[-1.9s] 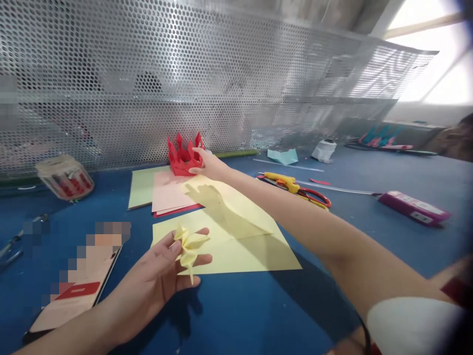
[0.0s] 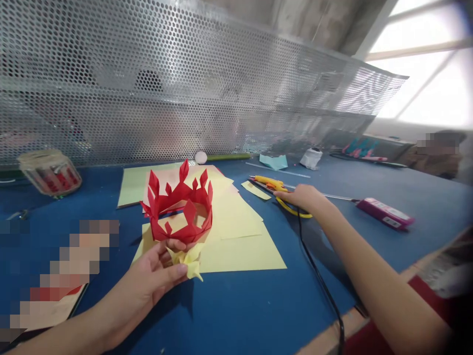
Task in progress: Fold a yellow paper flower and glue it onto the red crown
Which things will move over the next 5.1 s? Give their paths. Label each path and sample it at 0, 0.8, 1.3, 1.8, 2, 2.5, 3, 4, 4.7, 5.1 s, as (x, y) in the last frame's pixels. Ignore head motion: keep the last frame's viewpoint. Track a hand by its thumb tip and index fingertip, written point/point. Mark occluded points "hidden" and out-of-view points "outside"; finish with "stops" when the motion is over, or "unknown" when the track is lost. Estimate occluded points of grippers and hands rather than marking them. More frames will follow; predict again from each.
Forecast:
yellow folded paper flower: (189, 261) (191, 275) (192, 269) (196, 260) (197, 258) (196, 259) stops
yellow hot glue gun: hidden (273, 180) (279, 172) (264, 184) (258, 189) (238, 219) (231, 224) (229, 228) stops
left hand: (191, 260)/(183, 248) (199, 281)/(180, 269) (196, 278)/(187, 258) (195, 254)/(196, 246) (195, 251)/(192, 245) stops

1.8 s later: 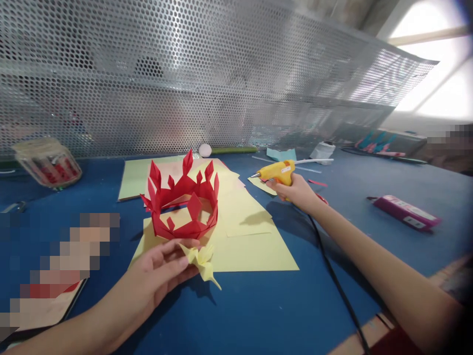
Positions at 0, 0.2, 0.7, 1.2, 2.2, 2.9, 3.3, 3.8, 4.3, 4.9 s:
yellow hot glue gun: (274, 177) (266, 183) (246, 214) (239, 221) (236, 225) (237, 226) (238, 227) (239, 229) stops

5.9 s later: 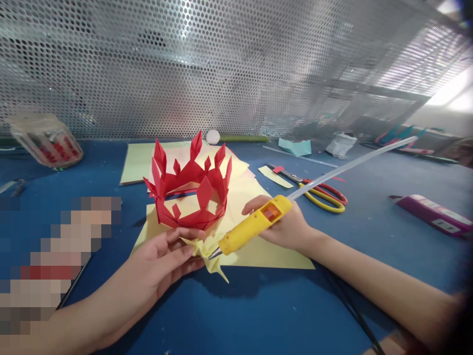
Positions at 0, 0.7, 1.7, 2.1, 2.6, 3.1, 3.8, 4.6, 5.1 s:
yellow hot glue gun: (256, 224) (259, 225) (269, 229) (274, 226) (266, 224) (260, 223) (259, 223) (262, 219) (262, 218)
right hand: (250, 220)/(244, 218) (252, 219)/(245, 219) (258, 218)/(257, 219) (252, 212)/(254, 213) (243, 223)/(252, 210) (249, 218)/(248, 213) (255, 217)/(244, 213) (258, 217)/(248, 210) (257, 216)/(247, 210)

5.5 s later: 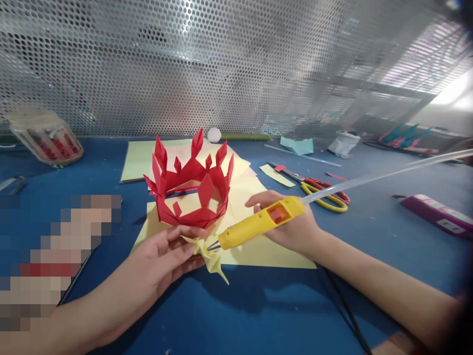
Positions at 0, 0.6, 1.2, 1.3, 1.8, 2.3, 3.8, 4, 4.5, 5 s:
yellow hot glue gun: (262, 221) (266, 223) (269, 221) (269, 220) (270, 221) (272, 221) (275, 220) (276, 221) (280, 215) (282, 208)
left hand: (211, 238)/(206, 234) (210, 240)/(205, 237) (207, 238)/(207, 235) (208, 239)/(206, 235) (207, 240)/(206, 236) (208, 243)/(205, 236) (211, 247)/(206, 242) (208, 248)/(206, 242) stops
right hand: (258, 213)/(247, 211) (257, 212)/(247, 211) (260, 211)/(250, 209) (260, 210)/(250, 209) (260, 211)/(251, 208) (260, 214)/(254, 210) (262, 209)/(257, 208) (264, 210)/(258, 208) (268, 205)/(263, 202) (272, 201)/(267, 196)

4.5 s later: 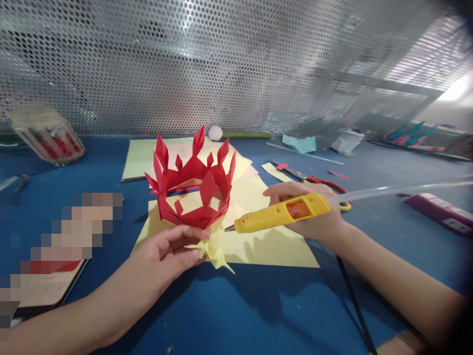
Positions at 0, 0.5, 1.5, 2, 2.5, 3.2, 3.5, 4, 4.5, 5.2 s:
yellow hot glue gun: (283, 213) (285, 206) (281, 217) (278, 217) (281, 214) (287, 218) (286, 217) (282, 215) (280, 215) (288, 172)
left hand: (210, 246)/(206, 240) (209, 245)/(206, 237) (216, 251)/(213, 246) (215, 254)/(211, 250) (215, 253)/(212, 246) (213, 253)/(209, 236) (213, 253)/(210, 234) (214, 258)/(211, 236) (213, 253)/(210, 236) (209, 257)/(206, 238)
right hand: (270, 203)/(266, 200) (274, 199)/(270, 194) (263, 208)/(255, 203) (264, 205)/(248, 195) (266, 205)/(251, 192) (264, 200)/(262, 199) (264, 201)/(262, 200) (263, 199)/(261, 200) (262, 198)/(262, 197) (282, 177)/(296, 188)

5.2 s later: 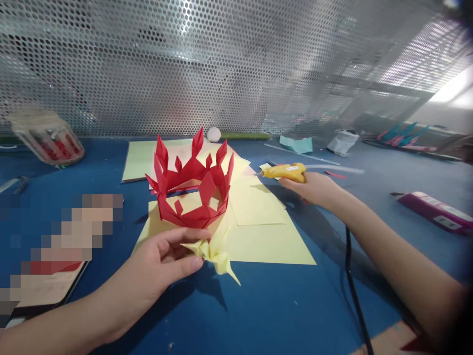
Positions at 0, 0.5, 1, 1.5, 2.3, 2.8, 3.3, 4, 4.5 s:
yellow folded paper flower: (213, 252) (212, 252) (214, 253) (239, 226) (271, 208) (271, 202) (241, 202) (239, 201) (232, 197)
red paper crown: (192, 186) (192, 186) (192, 186) (192, 186) (194, 185) (179, 182) (175, 187) (182, 187) (181, 184)
yellow hot glue gun: (285, 173) (289, 186) stops
left hand: (209, 255)/(205, 237) (207, 255)/(206, 236) (209, 253)/(206, 232) (186, 224)/(168, 228) (219, 200)/(216, 193) (200, 183)/(197, 179) (183, 194)/(188, 192) (203, 217)/(200, 208) (237, 223)/(212, 195)
right hand: (280, 177)/(293, 188) (229, 224)/(223, 223) (224, 236)/(228, 237) (244, 219)/(256, 219) (281, 215)/(300, 225) (277, 230)/(264, 236) (245, 236)/(219, 232) (242, 234)/(215, 228) (238, 224)/(222, 225)

